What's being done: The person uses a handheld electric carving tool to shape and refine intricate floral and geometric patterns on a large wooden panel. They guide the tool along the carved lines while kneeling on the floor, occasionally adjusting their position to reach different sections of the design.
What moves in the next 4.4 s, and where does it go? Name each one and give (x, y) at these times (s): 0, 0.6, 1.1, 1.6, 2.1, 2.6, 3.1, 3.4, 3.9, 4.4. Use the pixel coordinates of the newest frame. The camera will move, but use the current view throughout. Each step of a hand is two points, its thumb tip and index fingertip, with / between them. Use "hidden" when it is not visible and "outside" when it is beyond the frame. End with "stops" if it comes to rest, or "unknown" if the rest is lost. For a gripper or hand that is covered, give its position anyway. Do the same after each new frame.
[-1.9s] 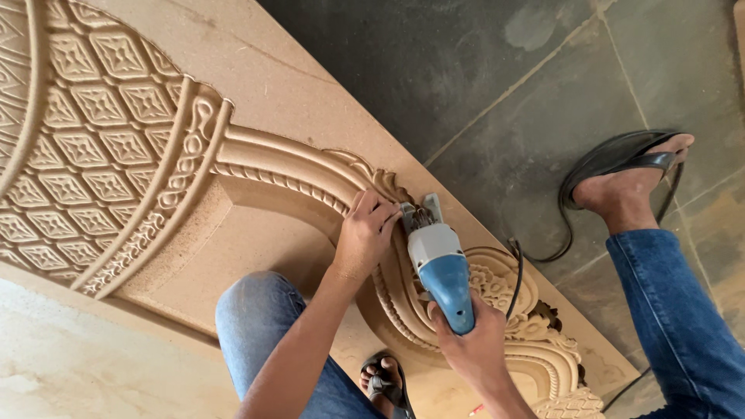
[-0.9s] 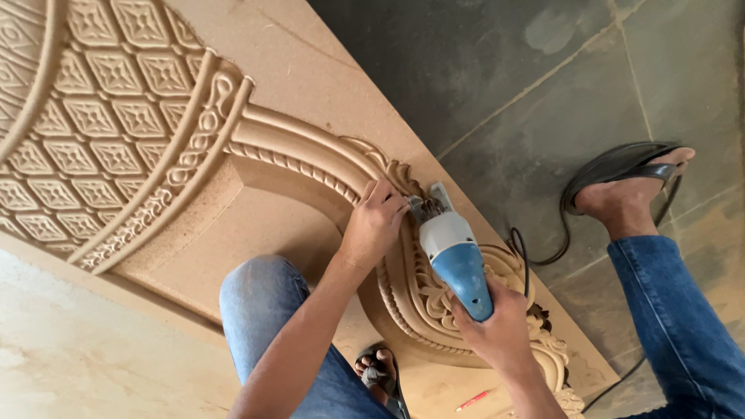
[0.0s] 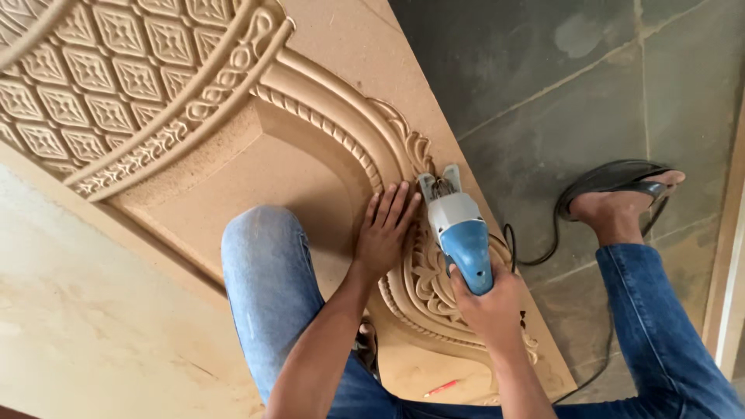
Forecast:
blue and white electric jigsaw: (461, 230) (457, 229) (462, 227) (464, 222) (465, 221) (468, 220) (474, 218) (472, 217) (467, 210) (468, 211)
left hand: (408, 227)/(415, 193) (414, 226)/(416, 196) (416, 224)/(419, 195) (418, 222)/(421, 193) (419, 223)/(422, 193) (419, 222)/(422, 193) (418, 223)/(420, 194) (418, 225)/(419, 195) (417, 216)/(411, 183) (411, 193)/(406, 157)
right hand: (455, 267)/(466, 271) (455, 265)/(464, 261) (465, 262)/(477, 262) (466, 260)/(478, 263) (465, 258)/(476, 260) (471, 258)/(487, 264) (483, 254)/(503, 251) (487, 252)/(506, 246) (481, 247)/(494, 234) (478, 251)/(486, 242)

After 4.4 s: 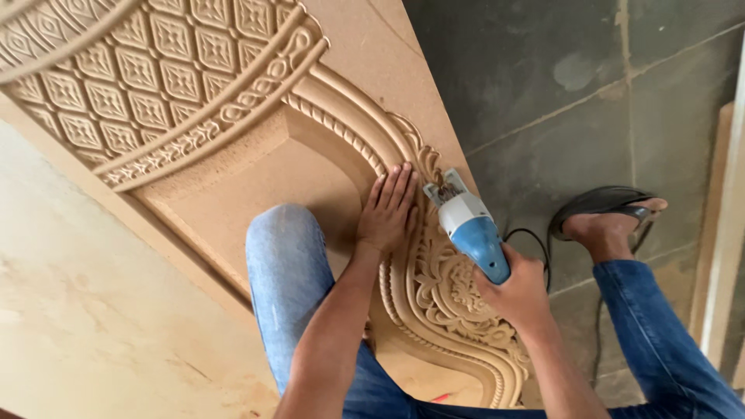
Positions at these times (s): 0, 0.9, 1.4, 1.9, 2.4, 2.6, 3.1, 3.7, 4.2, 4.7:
blue and white electric jigsaw: (470, 227) (466, 228) (461, 226) (459, 224) (457, 229) (457, 228) (460, 223) (461, 224) (455, 225) (518, 247)
left hand: (414, 205)/(412, 171) (413, 203)/(411, 169) (411, 204)/(408, 170) (411, 204)/(408, 169) (410, 204)/(407, 170) (409, 205)/(407, 171) (413, 205)/(410, 169) (410, 209)/(407, 174) (406, 210)/(402, 175) (491, 242)/(493, 211)
right hand: (478, 266)/(485, 257) (466, 269)/(471, 268) (449, 263)/(457, 263) (447, 260)/(454, 260) (444, 264)/(449, 271) (446, 263)/(454, 263) (453, 260)/(460, 261) (460, 261)/(464, 260) (449, 263)/(452, 266) (487, 244)/(497, 234)

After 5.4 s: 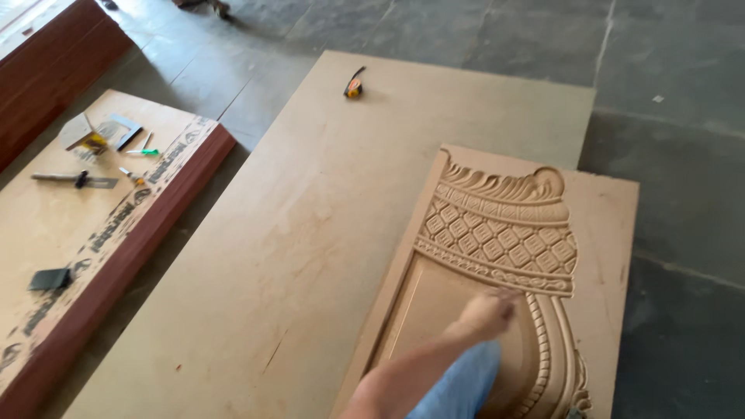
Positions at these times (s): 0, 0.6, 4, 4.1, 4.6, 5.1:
blue and white electric jigsaw: (576, 414) (520, 325) hidden (539, 400) outside outside
left hand: (515, 307)/(522, 291) (392, 244)/(391, 213) (510, 218)/(539, 194) (490, 210)/(522, 195) (490, 225)/(523, 202) (496, 219)/(533, 194)
right hand: (591, 358)/(605, 365) (520, 318)/(545, 325) unknown

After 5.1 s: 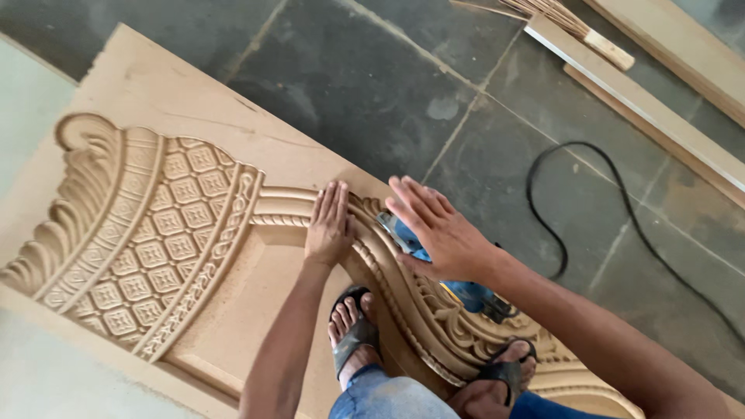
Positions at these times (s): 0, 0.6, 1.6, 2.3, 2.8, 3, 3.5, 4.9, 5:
blue and white electric jigsaw: (452, 272) (452, 272) (449, 260) (449, 262) (450, 261) (451, 260) (451, 260) (384, 237) (384, 237)
left hand: (348, 216)/(343, 186) (350, 214)/(345, 184) (359, 212)/(345, 180) (356, 211)/(343, 180) (356, 210)/(343, 179) (356, 211)/(343, 179) (355, 210)/(342, 179) (342, 239)/(329, 205) (342, 235)/(328, 204)
right hand: (398, 253)/(391, 197) (390, 254)/(379, 195) (399, 234)/(386, 198) (398, 232)/(386, 197) (397, 228)/(382, 177) (398, 228)/(382, 177) (398, 228)/(382, 177) (376, 228)/(361, 192) (374, 226)/(360, 193)

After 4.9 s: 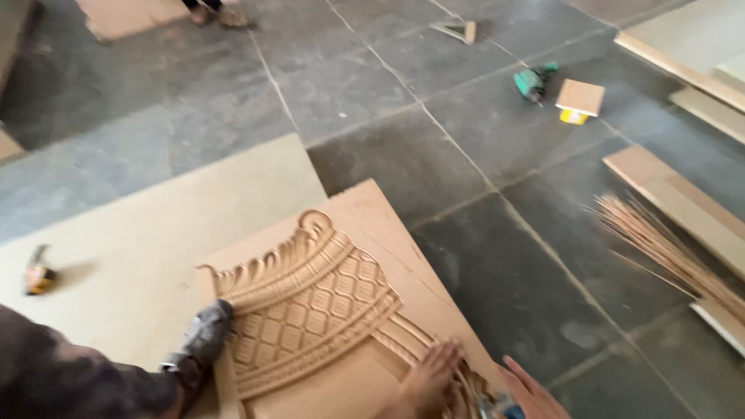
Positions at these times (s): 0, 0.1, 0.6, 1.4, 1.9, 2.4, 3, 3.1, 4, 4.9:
blue and white electric jigsaw: (503, 409) (503, 409) (503, 409) (503, 409) (503, 409) (503, 409) (503, 409) (503, 409) (503, 409) (528, 418)
left hand: (457, 393)/(459, 355) (458, 390)/(458, 354) (458, 387)/(457, 352) (459, 385)/(458, 351) (455, 390)/(457, 355) (457, 385)/(458, 350) (459, 385)/(458, 351) (458, 385)/(458, 350) (458, 385)/(459, 350) (468, 381)/(469, 345)
right hand: (494, 401)/(493, 359) (494, 398)/(492, 359) (492, 392)/(489, 360) (491, 399)/(493, 362) (489, 402)/(486, 363) (495, 401)/(496, 362) (494, 401)/(496, 362) (493, 401)/(496, 362) (491, 399)/(496, 360) outside

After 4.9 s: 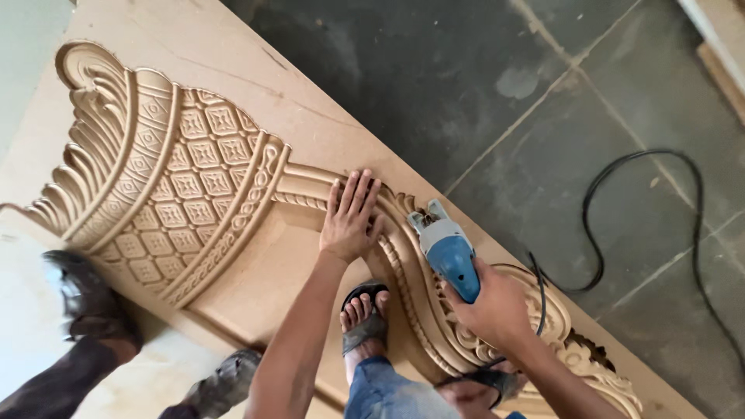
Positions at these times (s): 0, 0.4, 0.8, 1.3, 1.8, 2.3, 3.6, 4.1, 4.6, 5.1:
blue and white electric jigsaw: (448, 251) (434, 239) (442, 239) (444, 251) (445, 250) (446, 241) (444, 237) (445, 236) (442, 231) (441, 232)
left hand: (382, 216)/(376, 179) (373, 206)/(366, 169) (367, 203)/(364, 170) (367, 207)/(363, 174) (366, 208)/(362, 176) (360, 214)/(357, 182) stops
right hand: (444, 286)/(462, 271) (428, 272)/(448, 258) (441, 275)/(457, 273) (445, 279)/(456, 274) (448, 280)/(460, 277) (448, 268)/(458, 263) (451, 263)/(461, 255) (453, 265)/(462, 255) (451, 259)/(459, 247) (450, 261)/(456, 250)

